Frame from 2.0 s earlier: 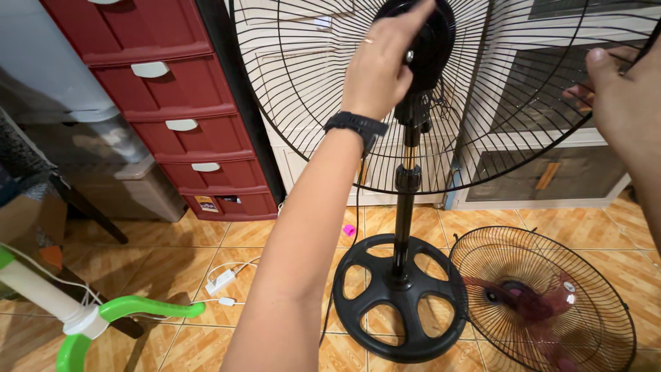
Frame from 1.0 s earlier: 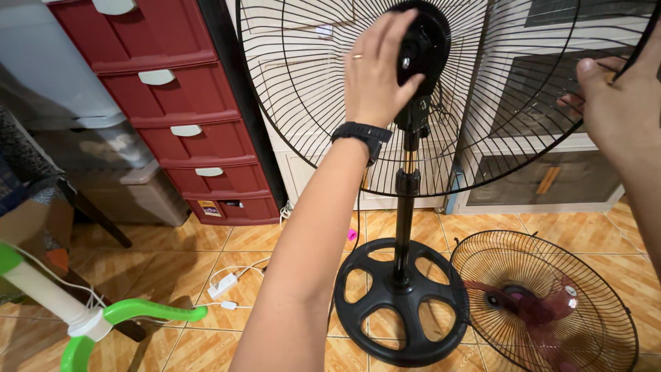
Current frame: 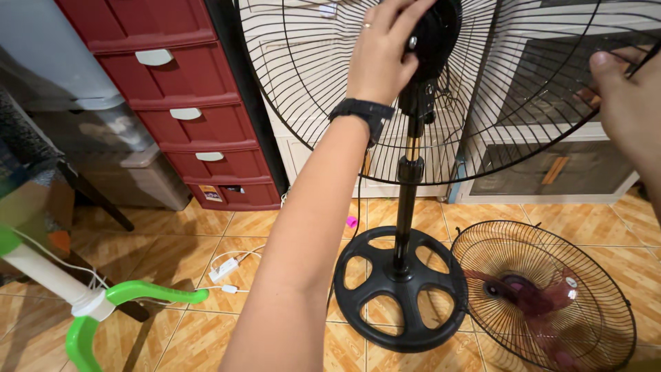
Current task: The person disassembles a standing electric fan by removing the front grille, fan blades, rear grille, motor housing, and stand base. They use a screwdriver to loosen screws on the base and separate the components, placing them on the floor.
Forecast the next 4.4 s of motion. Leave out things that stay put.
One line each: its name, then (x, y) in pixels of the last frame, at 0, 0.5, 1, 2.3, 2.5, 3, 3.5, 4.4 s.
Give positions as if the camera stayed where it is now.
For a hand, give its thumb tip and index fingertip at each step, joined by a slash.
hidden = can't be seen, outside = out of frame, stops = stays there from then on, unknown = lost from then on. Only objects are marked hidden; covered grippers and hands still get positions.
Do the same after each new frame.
black wire rear fan grille: (434, 48) (430, 48) (428, 46) (420, 48) (423, 69) (544, 256) (518, 274) (536, 285)
black plastic grille lock nut: (415, 39) (410, 38) (408, 34) (354, 73) (356, 100) (464, 263) (452, 293) (497, 340)
left hand: (407, 50)/outside (426, 44)/(388, 13) (430, 40)/(388, 5) (378, 85)/(345, 45) (384, 112)/(346, 74) (477, 288)/(475, 239) (457, 310)/(451, 272) (498, 350)/(509, 314)
right hand: (601, 63)/(611, 59) (598, 78)/(625, 60) (594, 71)/(627, 47) (590, 131)/(613, 93) (604, 179)/(632, 125) outside (591, 371)/(588, 361) (503, 327)/(486, 325)

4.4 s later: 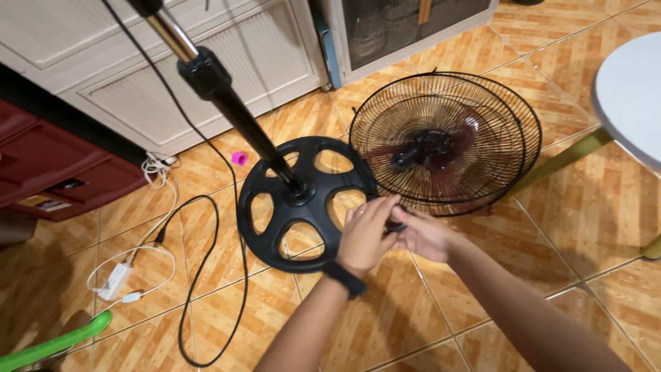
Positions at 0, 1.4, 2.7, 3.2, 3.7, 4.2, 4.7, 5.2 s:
black plastic grille lock nut: (396, 224) hidden hidden hidden hidden (423, 115) stops
black fan motor housing: hidden outside outside outside outside (110, 38) (119, 22) outside
black fan stand with round base: (295, 186) (263, 201) (259, 274) (256, 274) (258, 275) (282, 254) (292, 253) (300, 255)
black corded fan control box: hidden hidden outside (99, 94) (202, 152) (243, 210) (138, 73) (260, 150)
left hand: (397, 235)/(396, 196) (144, 166)/(120, 145) unknown
right hand: (398, 208)/(385, 212) (213, 56)/(226, 20) (265, 140)/(245, 97) (269, 136)/(247, 94) (256, 130)/(261, 110) (275, 185)/(280, 174) (274, 187)/(275, 169) (285, 187)/(284, 169)

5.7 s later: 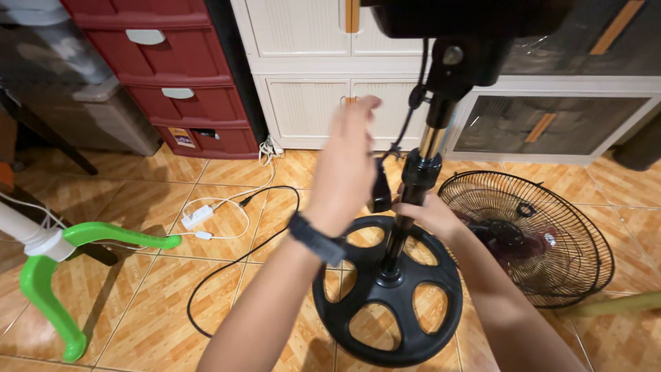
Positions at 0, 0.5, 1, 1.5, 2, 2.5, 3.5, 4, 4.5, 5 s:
black fan motor housing: (470, 23) (470, 23) (470, 23) (470, 23) (470, 23) (465, 13) outside (621, 16) (468, 46) (316, 120)
black corded fan control box: (380, 192) (380, 192) (380, 192) (380, 192) (380, 192) (380, 192) (329, 171) (292, 193) (248, 218) (199, 238)
left hand: (366, 142)/(386, 103) (409, 122)/(407, 112) (414, 95)/(426, 77) (408, 92)/(424, 79) (432, 107)/(431, 82) (443, 110)/(423, 83) (443, 88)/(421, 51) (416, 74)/(400, 12) (281, 92)/(282, 70) (207, 145)/(214, 132)
right hand: (396, 209)/(398, 197) (400, 209)/(397, 205) (397, 208)/(398, 197) (393, 209)/(397, 206) (395, 210)/(395, 208) (395, 210)/(393, 205) (618, 126)/(602, 64) (622, 108)/outside (470, 109)/(553, 63) (306, 163)/(390, 117)

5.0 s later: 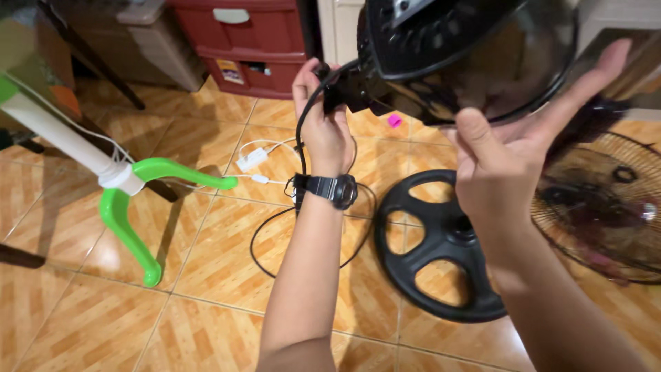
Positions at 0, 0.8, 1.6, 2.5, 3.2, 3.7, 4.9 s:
black fan motor housing: (465, 57) (379, 175) (349, 167) stops
black fan stand with round base: (454, 236) (454, 236) (454, 236) (454, 236) (454, 236) (473, 233) (470, 257)
black corded fan control box: (299, 191) (297, 222) stops
left hand: (307, 80)/(314, 63) (320, 169)/(321, 171) (317, 194)/(303, 202) (351, 129)/(360, 130) (517, 136)/(518, 111) (505, 170)/(495, 141) (499, 247)/(496, 196)
right hand: (460, 119)/(609, 61) (379, 194)/(397, 187) (363, 202)/(375, 187) (361, 253)/(354, 243) (527, 220)/(525, 186) (515, 179)/(532, 163) (494, 172)/(516, 158)

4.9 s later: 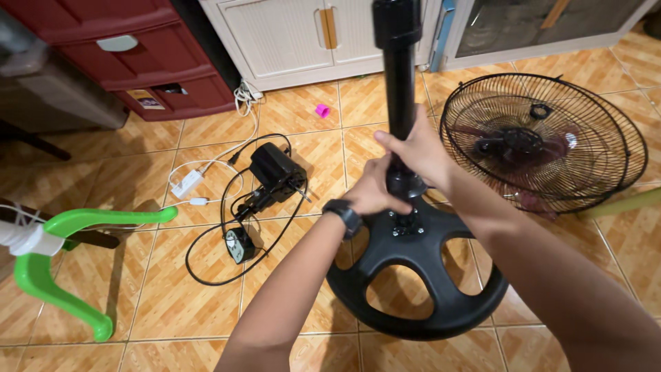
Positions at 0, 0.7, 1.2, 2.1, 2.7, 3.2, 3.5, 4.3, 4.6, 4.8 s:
black fan stand with round base: (407, 222) (391, 198) (387, 194) (376, 189) (384, 194) (383, 198) (384, 196) (374, 186) (393, 180) (406, 178)
black-handled screwdriver: hidden hidden hidden outside (572, 178) (413, 189) (398, 190) (431, 164) (558, 119) (576, 108)
left hand: (411, 205)/(399, 156) (412, 162)/(362, 123) (367, 110)/(370, 102) (387, 137)/(386, 137) (395, 147)/(387, 145) (396, 148)/(391, 141) (398, 149)/(393, 140) (363, 134)/(353, 124) (324, 103)/(328, 109) (320, 92)/(329, 102)
right hand: (377, 134)/(397, 113) (385, 133)/(394, 119) (466, 176)/(471, 159) outside (544, 171)/(553, 151) (413, 190)/(408, 187) (412, 193)/(397, 190) (439, 167)/(439, 164) (534, 129)/(540, 129) (550, 125)/(558, 97)

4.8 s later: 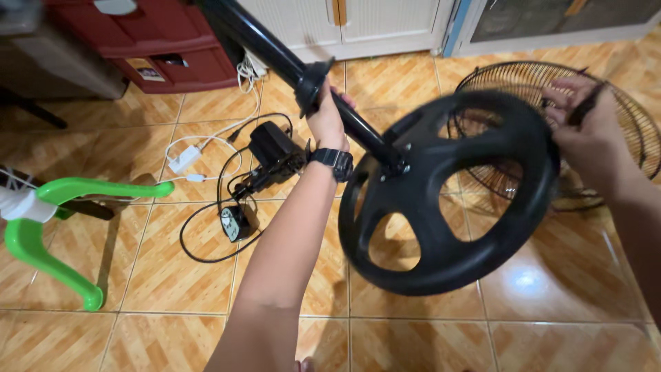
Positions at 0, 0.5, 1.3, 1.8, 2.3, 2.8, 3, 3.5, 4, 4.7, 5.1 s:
black fan stand with round base: (408, 170) (403, 191) (398, 164) (386, 169) (386, 167) (387, 168) (386, 170) (387, 170) (383, 167) (379, 164) (377, 171)
black-handled screwdriver: (585, 105) (558, 178) (515, 106) (456, 79) (454, 75) (450, 73) (450, 74) (455, 73) (461, 78) (464, 80) (467, 79)
left hand: (325, 80)/(333, 90) (322, 85)/(327, 100) (395, 185)/(411, 129) (354, 116)/(363, 93) (353, 114)/(362, 91) (357, 118)/(364, 94) (358, 118)/(365, 92) (351, 122)/(355, 104) (320, 141)/(328, 144) (384, 164)/(385, 168) (398, 179)/(396, 180)
right hand: (557, 121)/(567, 93) (517, 193)/(534, 167) (480, 135)/(500, 108) (440, 106)/(455, 77) (440, 105)/(453, 76) (438, 104)/(449, 72) (437, 103)/(449, 73) (443, 104)/(452, 74) (445, 105)/(457, 76) (439, 105)/(456, 81) (441, 105)/(458, 83)

